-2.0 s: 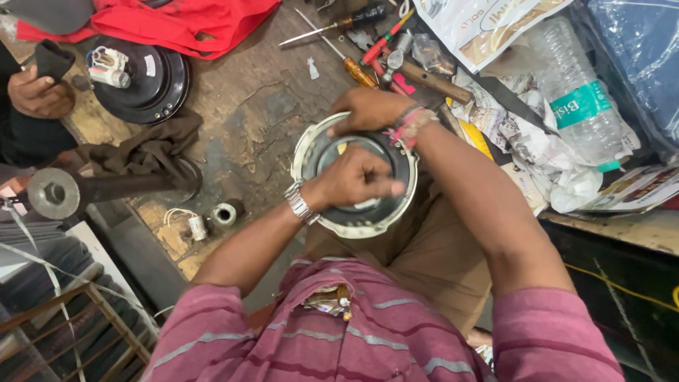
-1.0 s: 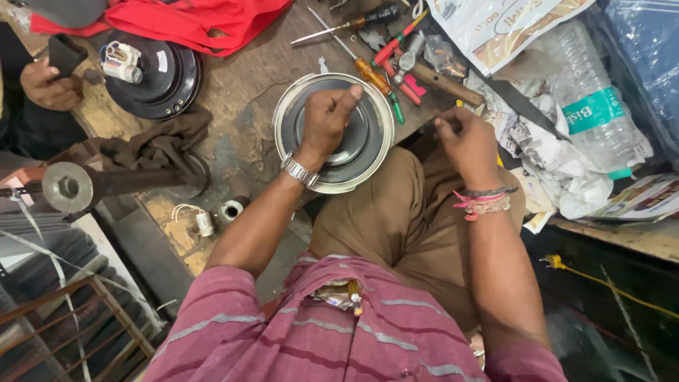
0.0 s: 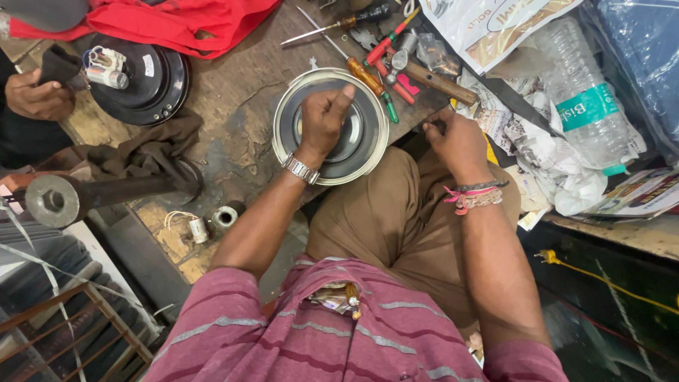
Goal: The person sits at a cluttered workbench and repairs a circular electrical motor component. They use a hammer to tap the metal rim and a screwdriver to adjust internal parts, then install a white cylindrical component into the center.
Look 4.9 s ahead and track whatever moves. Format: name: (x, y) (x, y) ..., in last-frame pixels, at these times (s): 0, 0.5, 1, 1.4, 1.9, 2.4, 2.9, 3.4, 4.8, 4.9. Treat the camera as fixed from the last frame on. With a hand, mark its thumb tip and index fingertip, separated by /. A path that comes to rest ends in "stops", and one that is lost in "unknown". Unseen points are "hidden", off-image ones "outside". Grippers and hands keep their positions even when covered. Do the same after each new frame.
wooden-handled hammer: (432, 77) (432, 77) (432, 76) (418, 74) (427, 130) (408, 130) (447, 93) (441, 61) stops
left hand: (350, 89)/(337, 121) (354, 107)/(337, 123) (349, 105)/(337, 123) (347, 107)/(331, 125) (340, 95)/(332, 119) (340, 92)/(335, 118) (337, 91)/(332, 120) (342, 88)/(329, 113) (352, 91)/(340, 121) (350, 90)/(340, 122)
right hand: (426, 128)/(431, 122) (426, 128)/(432, 123) (445, 90)/(447, 61) (428, 99)/(428, 74) (417, 149)/(434, 118) (407, 144)/(419, 113) (430, 132)/(440, 88) (396, 113)/(396, 113) (427, 136)/(431, 129) (428, 139)/(433, 133)

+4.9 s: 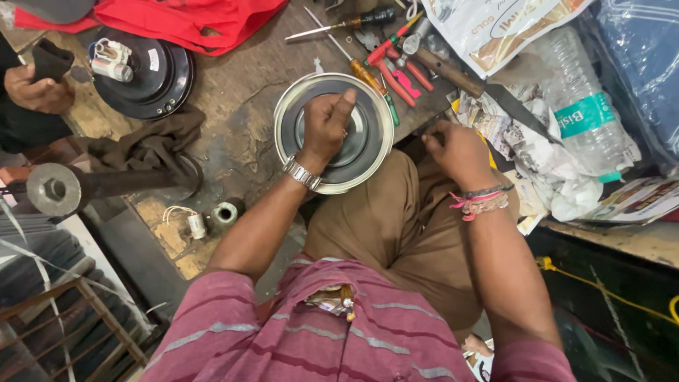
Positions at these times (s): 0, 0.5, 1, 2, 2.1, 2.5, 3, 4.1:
round black motor with white rim: (333, 133) (332, 128) (334, 127) (345, 116) (348, 120) (348, 121) (339, 119) (323, 128)
left hand: (351, 93)/(340, 124) (353, 92)/(344, 121) (353, 90)/(344, 120) (356, 86)/(348, 117) (358, 86)/(351, 115) (354, 84)/(351, 113) (346, 85)/(343, 114) (333, 97)/(329, 122)
right hand: (426, 143)/(431, 137) (423, 144)/(429, 139) (421, 144)/(427, 140) (420, 146)/(425, 142) (421, 147)/(425, 142) (420, 147)/(425, 140) (416, 147)/(420, 140) (409, 146)/(414, 140)

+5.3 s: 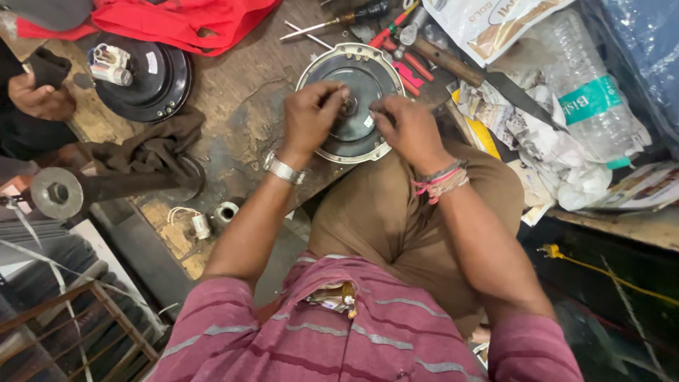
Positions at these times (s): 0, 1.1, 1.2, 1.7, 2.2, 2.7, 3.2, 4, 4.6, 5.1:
white cylindrical capacitor with wires: (202, 226) (202, 226) (202, 226) (202, 226) (202, 226) (202, 226) (202, 226) (184, 216) (399, 92) (386, 98)
left hand: (344, 91)/(342, 87) (336, 83)/(328, 84) (328, 79)/(320, 82) (283, 17)/(281, 31) (170, 100)/(186, 102) (186, 80)/(209, 74) (192, 140)/(189, 136) (214, 216)/(205, 196) (391, 118)/(399, 59) (349, 134)/(341, 112)
right hand: (374, 117)/(376, 109) (379, 125)/(379, 118) (381, 126)/(380, 119) (384, 127)/(385, 118) (424, 103)/(428, 93) (415, 112)/(418, 101) (401, 120)/(404, 110) (397, 121)/(399, 111) (403, 100)/(405, 80) (393, 107)/(398, 79)

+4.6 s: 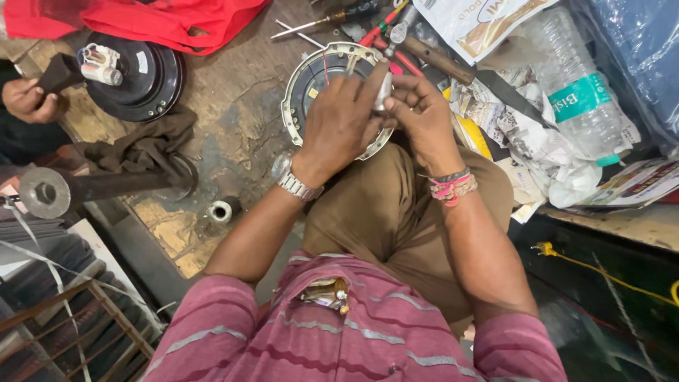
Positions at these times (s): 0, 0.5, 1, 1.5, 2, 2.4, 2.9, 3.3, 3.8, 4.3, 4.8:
white cylindrical capacitor with wires: (383, 92) (373, 98) (360, 116) (343, 116) (334, 99) stops
left hand: (378, 118)/(384, 61) (337, 135)/(329, 113) (340, 130)/(336, 112) (329, 136)/(322, 120) (329, 121)/(317, 101) (331, 116)/(320, 97) (276, 127)/(263, 108) (195, 174)/(193, 174) (196, 171)/(192, 176) (205, 162)/(205, 156) (237, 155)/(236, 149)
right hand: (390, 101)/(392, 81) (381, 108)/(385, 80) (368, 113)/(362, 100) (353, 135)/(354, 109) (347, 118)/(346, 93) (347, 117)/(343, 88) (362, 119)/(363, 76) (369, 117)/(368, 82) (340, 158)/(333, 131) (341, 156)/(333, 146) (346, 168)/(337, 153)

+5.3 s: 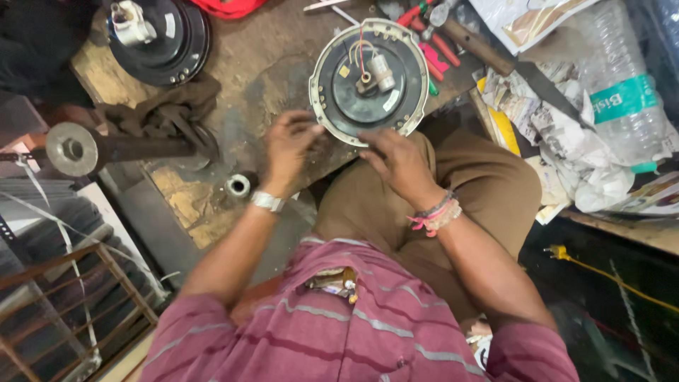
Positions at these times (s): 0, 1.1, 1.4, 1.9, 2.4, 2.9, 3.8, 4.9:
white cylindrical capacitor with wires: (383, 72) (383, 72) (383, 72) (382, 87) (375, 83) (374, 82) (372, 78) (378, 73)
left hand: (318, 130)/(310, 118) (367, 109)/(359, 103) (370, 112)/(362, 103) (371, 113)/(365, 101) (361, 106)/(353, 90) (363, 103)/(353, 86) (361, 101)/(352, 79) (363, 94)/(354, 75)
right hand: (364, 156)/(361, 135) (385, 114)/(383, 101) (382, 114)/(380, 103) (384, 110)/(387, 101) (371, 102)/(384, 76) (374, 101)/(382, 75) (371, 97)/(382, 74) (379, 100)/(391, 71)

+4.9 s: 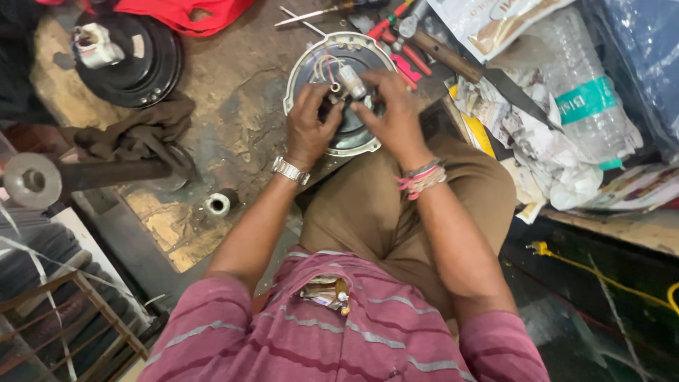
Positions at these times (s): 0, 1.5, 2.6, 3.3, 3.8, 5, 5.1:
left hand: (340, 103)/(330, 84) (338, 100)/(328, 86) (339, 101)/(328, 87) (346, 108)/(337, 93) stops
right hand: (357, 108)/(366, 79) (377, 140)/(380, 129) (382, 135)/(385, 125) (374, 131)/(379, 129) (373, 116)/(378, 119) (367, 126)/(382, 117) (370, 121)/(379, 122)

